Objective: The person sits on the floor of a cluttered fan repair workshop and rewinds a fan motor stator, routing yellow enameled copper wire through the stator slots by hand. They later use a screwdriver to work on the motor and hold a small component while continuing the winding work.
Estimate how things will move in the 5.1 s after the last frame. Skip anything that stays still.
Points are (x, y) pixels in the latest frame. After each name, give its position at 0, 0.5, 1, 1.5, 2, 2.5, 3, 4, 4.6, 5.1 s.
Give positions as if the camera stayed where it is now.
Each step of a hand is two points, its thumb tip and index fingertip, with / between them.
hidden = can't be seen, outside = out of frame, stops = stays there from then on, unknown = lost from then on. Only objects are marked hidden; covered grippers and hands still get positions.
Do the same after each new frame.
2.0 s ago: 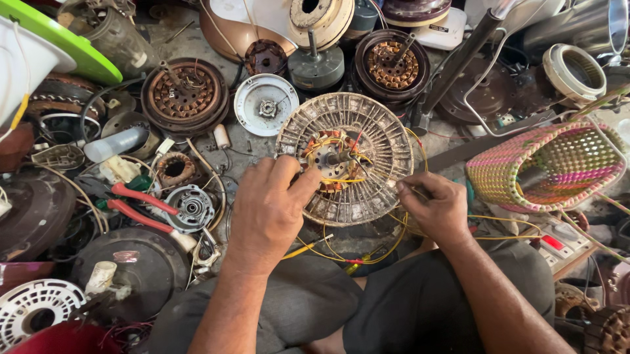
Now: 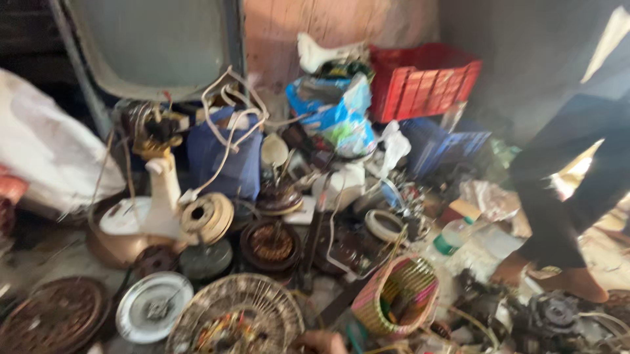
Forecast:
left hand: outside/(211, 331) outside stops
right hand: (283, 346)/(300, 347) (297, 353)/(298, 343) stops

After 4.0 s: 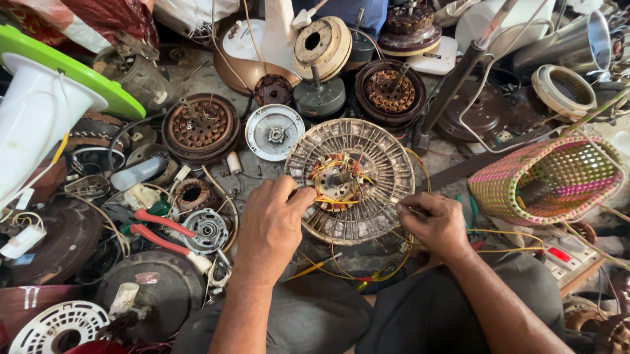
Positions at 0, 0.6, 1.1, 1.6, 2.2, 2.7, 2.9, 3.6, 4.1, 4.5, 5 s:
yellow test lead with probe: (329, 201) (329, 201) (329, 201) (328, 201) (329, 201) (328, 200) (320, 170) (326, 160) (322, 160) stops
left hand: (297, 205)/(312, 191) (297, 206)/(312, 192) (298, 206)/(312, 192) (297, 205)/(313, 192) (296, 204)/(312, 190) (297, 202)/(311, 191) (294, 188)/(302, 175) (301, 174)/(309, 158) (298, 173)/(306, 157) stops

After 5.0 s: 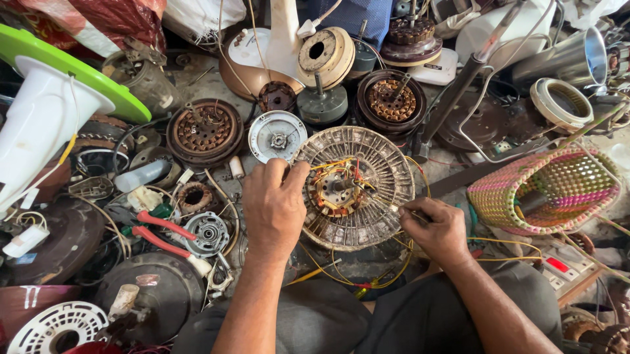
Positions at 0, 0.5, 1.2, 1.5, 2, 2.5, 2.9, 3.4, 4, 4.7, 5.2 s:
yellow test lead with probe: (396, 206) (396, 207) (401, 200) (399, 202) (397, 205) (396, 206) (395, 208) (393, 213) (386, 221) stops
right hand: (401, 213)/(405, 208) (401, 214)/(406, 208) (405, 210)/(410, 204) (404, 211)/(408, 205) (402, 212)/(407, 208) (403, 212)/(408, 207) (402, 216)/(406, 210) (397, 220)/(402, 216) (392, 230)/(394, 226) stops

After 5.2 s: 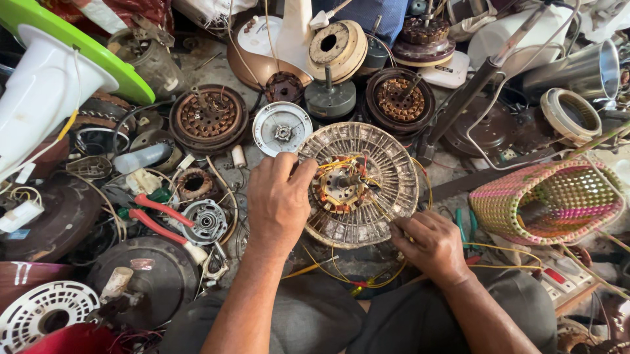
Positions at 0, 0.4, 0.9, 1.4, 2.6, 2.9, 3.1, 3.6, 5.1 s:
yellow test lead with probe: (331, 165) (327, 163) (329, 157) (332, 158) (354, 215) (351, 214) stops
yellow test lead with probe: (390, 220) (390, 219) (389, 220) (388, 219) (389, 217) (390, 217) (390, 215) (392, 212) (395, 207)
left hand: (301, 176)/(312, 162) (299, 176)/(309, 161) (303, 171)/(310, 159) (308, 173)/(314, 161) (336, 233)/(333, 225) (334, 232)/(333, 222) (335, 233)/(334, 223) (333, 231)/(332, 223) (333, 226)/(332, 217)
right hand: (393, 229)/(399, 227) (394, 230)/(398, 225) (394, 230)/(398, 224) (394, 229)/(398, 224) (394, 228)/(397, 221) (396, 224)/(399, 220) (396, 223)/(400, 218) (396, 221)/(400, 216) (398, 213)/(402, 207)

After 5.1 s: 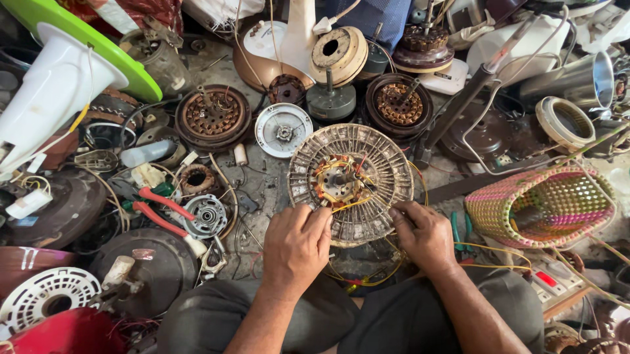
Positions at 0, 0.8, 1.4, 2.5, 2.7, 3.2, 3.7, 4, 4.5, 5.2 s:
yellow test lead with probe: (345, 207) (343, 207) (342, 205) (341, 205) (338, 207) (319, 256) (211, 187) (195, 204) (248, 156) (252, 149)
yellow test lead with probe: (390, 206) (389, 205) (390, 205) (391, 205) (405, 204) (329, 262) (221, 194) (202, 210) (250, 160) (255, 152)
yellow-handled screwdriver: (352, 287) (352, 287) (352, 287) (352, 287) (352, 287) (352, 287) (352, 287) (351, 288) (358, 277) (367, 260)
left hand: (328, 221)/(327, 212) (326, 219)/(325, 211) (326, 218)/(324, 209) (326, 217)/(322, 209) (318, 216)/(314, 212) (328, 279)/(333, 275) (226, 219)/(230, 221) (203, 223)/(206, 218) (256, 175)/(257, 166) (260, 170)/(263, 163)
right hand: (393, 212)/(397, 207) (393, 214)/(396, 204) (394, 214)/(397, 205) (394, 214)/(397, 204) (412, 209)/(415, 203) (338, 296)/(336, 283) (370, 277)/(368, 266) (355, 275)/(354, 271) (355, 273)/(353, 262) (354, 269)/(367, 262)

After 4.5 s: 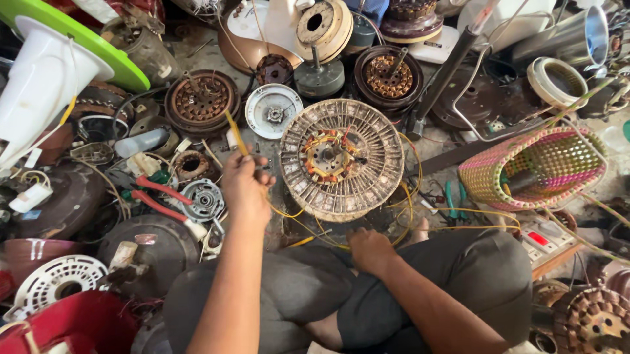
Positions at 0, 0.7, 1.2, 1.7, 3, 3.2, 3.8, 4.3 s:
yellow test lead with probe: (238, 138) (242, 130) (280, 135) (284, 135) stops
yellow test lead with probe: (241, 142) (245, 133) (282, 139) stops
yellow-handled screwdriver: (355, 249) (364, 233) (384, 179) (360, 193) (377, 178) (371, 177) (362, 174) (370, 155)
left hand: (248, 157)/(248, 147) (251, 152)/(254, 144) (282, 155)/(285, 147) (285, 155)/(288, 146) stops
right hand: (353, 247)/(351, 237) (352, 243)/(364, 235) (366, 181)/(365, 166) (363, 201)/(358, 161) (355, 178)/(356, 174) (351, 179)/(354, 177) (362, 178)/(361, 166) (355, 174)/(367, 161)

